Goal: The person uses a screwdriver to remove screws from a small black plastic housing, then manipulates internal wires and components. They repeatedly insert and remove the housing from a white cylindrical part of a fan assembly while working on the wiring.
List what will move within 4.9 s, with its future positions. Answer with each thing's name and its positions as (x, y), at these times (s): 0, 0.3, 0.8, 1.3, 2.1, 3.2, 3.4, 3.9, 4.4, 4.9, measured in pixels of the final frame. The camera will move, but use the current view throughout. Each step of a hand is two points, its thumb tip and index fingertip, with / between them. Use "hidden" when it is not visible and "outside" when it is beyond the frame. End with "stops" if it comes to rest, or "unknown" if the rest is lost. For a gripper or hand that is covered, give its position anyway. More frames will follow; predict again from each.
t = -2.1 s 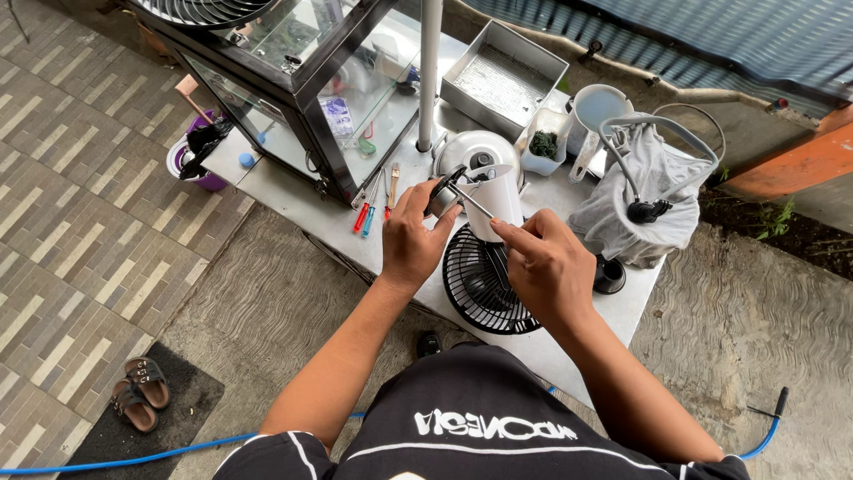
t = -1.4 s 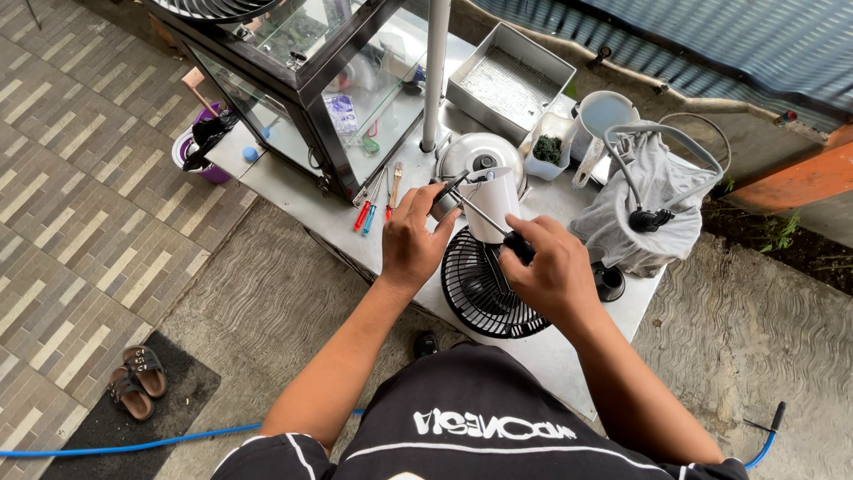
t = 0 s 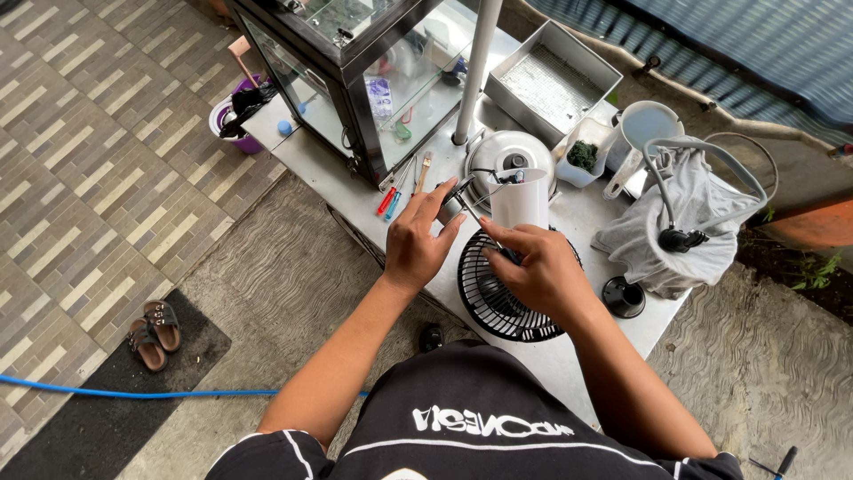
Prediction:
black-handled screwdriver: (488, 232) (486, 229) (493, 229) (499, 233) (500, 224) (505, 212) (503, 213) (504, 215) hidden hidden
small round black motor housing: (452, 204) (447, 203) (463, 201) (469, 204) (473, 200) (480, 195) (482, 196) (485, 197) (490, 200) (465, 191)
left hand: (463, 217)/(451, 178) (460, 214)/(445, 178) (469, 217)/(458, 181) (477, 220)/(471, 181) (476, 217)/(477, 177) (475, 214)/(487, 173) (477, 216)/(487, 175) (478, 211)/(491, 174) (482, 214)/(497, 181) (479, 205)/(466, 173)
right hand: (489, 256)/(481, 223) (491, 253)/(477, 218) (503, 252)/(484, 218) (507, 242)/(490, 223) (495, 234)/(493, 213) (495, 215)/(495, 194) (492, 219)/(495, 198) (493, 218)/(498, 198) (501, 207)/(505, 210) (522, 209)/(524, 212)

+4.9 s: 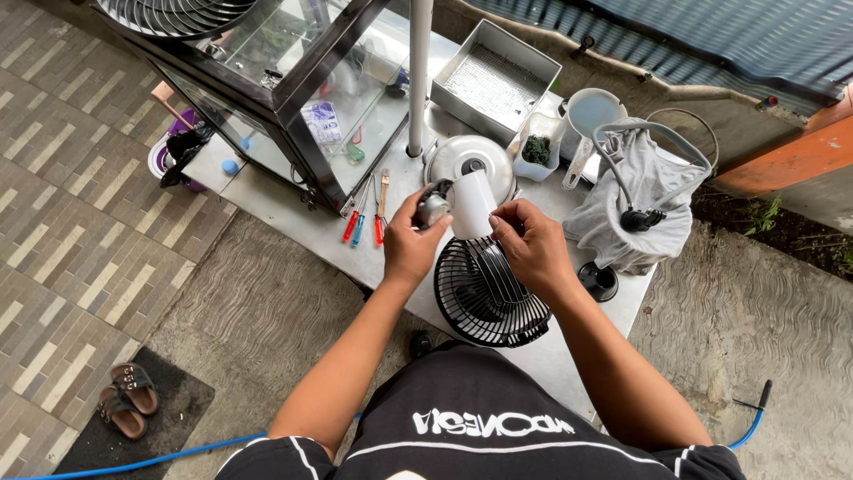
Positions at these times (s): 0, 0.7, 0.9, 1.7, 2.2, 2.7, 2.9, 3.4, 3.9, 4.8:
black-handled screwdriver: hidden (517, 241) (503, 231) (445, 194) (366, 135) (388, 165) (395, 176) (413, 201) (462, 226) (470, 217)
small round black motor housing: (433, 205) (420, 218) (411, 223) (403, 219) (386, 207) (386, 207) (386, 207) (386, 207) (386, 207) (411, 209)
left hand: (449, 218)/(431, 187) (422, 225)/(417, 217) (414, 225)/(409, 221) (405, 221)/(401, 209) (282, 136)/(275, 131) (238, 127)/(235, 115) (252, 146)/(249, 137) (400, 224)/(407, 181) (440, 256)/(443, 243) (413, 223)/(405, 201)
right hand: (493, 219)/(496, 220) (496, 234)/(502, 228) (487, 226)/(489, 218) (432, 186)/(432, 180) (342, 121)/(341, 111) (283, 124)/(273, 104) (309, 117)/(304, 102) (418, 152)/(417, 149) (462, 210)/(457, 203) (465, 208)/(448, 206)

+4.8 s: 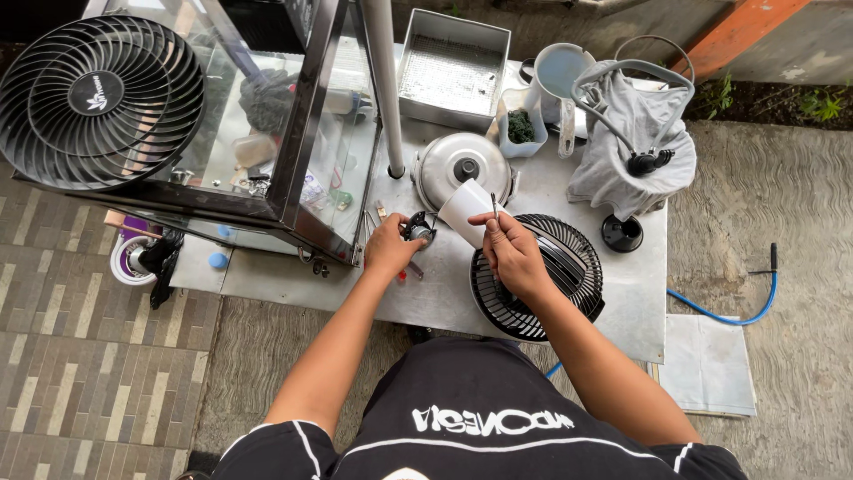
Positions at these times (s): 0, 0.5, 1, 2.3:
black-handled screwdriver: (497, 227) (496, 241) (474, 247) (510, 248)
small round black motor housing: (418, 232) (430, 220) (436, 215) (485, 221)
left hand: (424, 243)/(405, 223) (422, 210)/(420, 215) (433, 203)/(433, 207) (471, 213)/(479, 205)
right hand: (491, 221)/(470, 223) (502, 241)/(474, 227) (483, 258)/(463, 237) (513, 255)/(504, 248)

